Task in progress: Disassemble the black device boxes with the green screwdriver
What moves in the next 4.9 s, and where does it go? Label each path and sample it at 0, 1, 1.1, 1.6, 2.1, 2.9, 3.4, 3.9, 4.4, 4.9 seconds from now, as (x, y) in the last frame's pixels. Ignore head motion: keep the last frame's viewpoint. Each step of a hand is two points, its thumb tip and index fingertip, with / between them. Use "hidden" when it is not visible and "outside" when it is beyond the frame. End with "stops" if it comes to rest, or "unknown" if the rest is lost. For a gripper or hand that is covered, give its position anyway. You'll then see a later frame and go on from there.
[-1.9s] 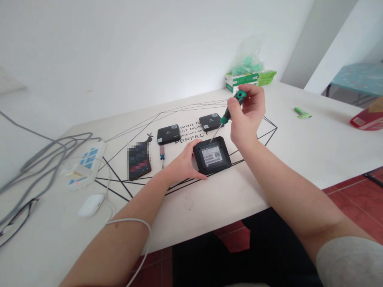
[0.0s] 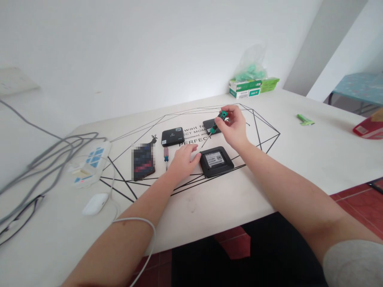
green and black screwdriver: (214, 128) (213, 130) (213, 130) (205, 132) (207, 129) (204, 145) (207, 149) (203, 146) stops
left hand: (199, 155)/(199, 148) (201, 153)/(201, 156) (201, 153)/(201, 156) (201, 154)/(202, 156) (195, 152)/(196, 155) (208, 165)/(210, 153) (214, 179)/(211, 153) (211, 176)/(208, 149) stops
right hand: (217, 119)/(222, 111) (213, 122)/(217, 114) (213, 123)/(217, 114) (204, 132)/(202, 114) (207, 128)/(207, 110) (199, 147)/(197, 138) (201, 145)/(201, 141) (202, 134)/(195, 134) (202, 132)/(195, 130) (202, 133)/(198, 133)

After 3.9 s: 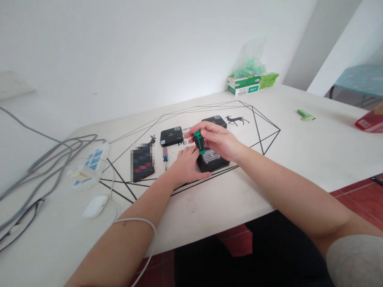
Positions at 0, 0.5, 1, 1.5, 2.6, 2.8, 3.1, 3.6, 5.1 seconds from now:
right hand: (199, 134)/(193, 134) (199, 132)/(192, 130) (199, 132)/(196, 132) (198, 133)/(192, 130) (201, 135)/(193, 133) (204, 132)/(198, 132) (196, 140)/(199, 133) (204, 135)/(194, 134) (199, 137)/(200, 125)

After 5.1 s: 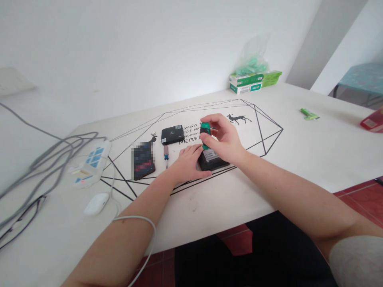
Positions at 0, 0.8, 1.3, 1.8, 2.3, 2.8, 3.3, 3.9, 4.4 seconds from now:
right hand: (200, 135)/(202, 123) (197, 143)/(195, 130) (197, 143)/(196, 129) (195, 146)/(196, 130) (198, 143)/(200, 124) (199, 143)/(198, 127) (199, 142)/(200, 127) (202, 139)/(196, 126) (197, 143)/(196, 126)

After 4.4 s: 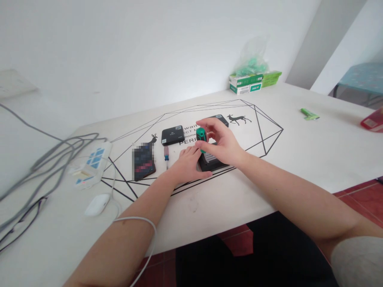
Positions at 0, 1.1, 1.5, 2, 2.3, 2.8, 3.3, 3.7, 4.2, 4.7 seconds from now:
green and black screwdriver: (202, 141) (217, 125) (218, 123) (218, 125) (217, 125) (217, 128) (216, 127) (218, 128) (217, 128) (220, 125)
left hand: (211, 174)/(207, 147) (186, 148)/(187, 152) (186, 148)/(186, 146) (214, 172)/(206, 147) stops
right hand: (197, 143)/(196, 126) (212, 120)/(218, 109) (214, 120)/(219, 108) (213, 123)/(217, 111) (214, 125)/(213, 114) (222, 121)/(213, 116) (211, 122)/(212, 117) (219, 119)/(212, 115) (221, 119)/(214, 115) (219, 122)/(217, 113)

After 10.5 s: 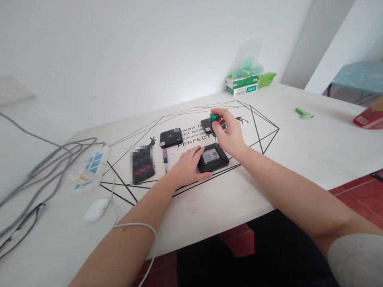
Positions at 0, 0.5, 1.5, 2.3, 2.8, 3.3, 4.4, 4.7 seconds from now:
green and black screwdriver: (214, 128) (214, 126) (214, 127) (215, 126) (215, 126) (215, 126) (217, 125) (224, 127)
left hand: (212, 175)/(205, 148) (212, 175)/(205, 149) (212, 175)/(204, 148) (212, 175)/(204, 149) (212, 175)/(204, 149) (212, 175)/(205, 149) (184, 149)/(186, 153) (169, 149)/(170, 145)
right hand: (215, 124)/(210, 112) (211, 125)/(211, 113) (216, 124)/(210, 115) (209, 124)/(210, 116) (214, 123)/(213, 114) (213, 123)/(214, 114) (222, 113)/(225, 110) (228, 112)/(227, 109)

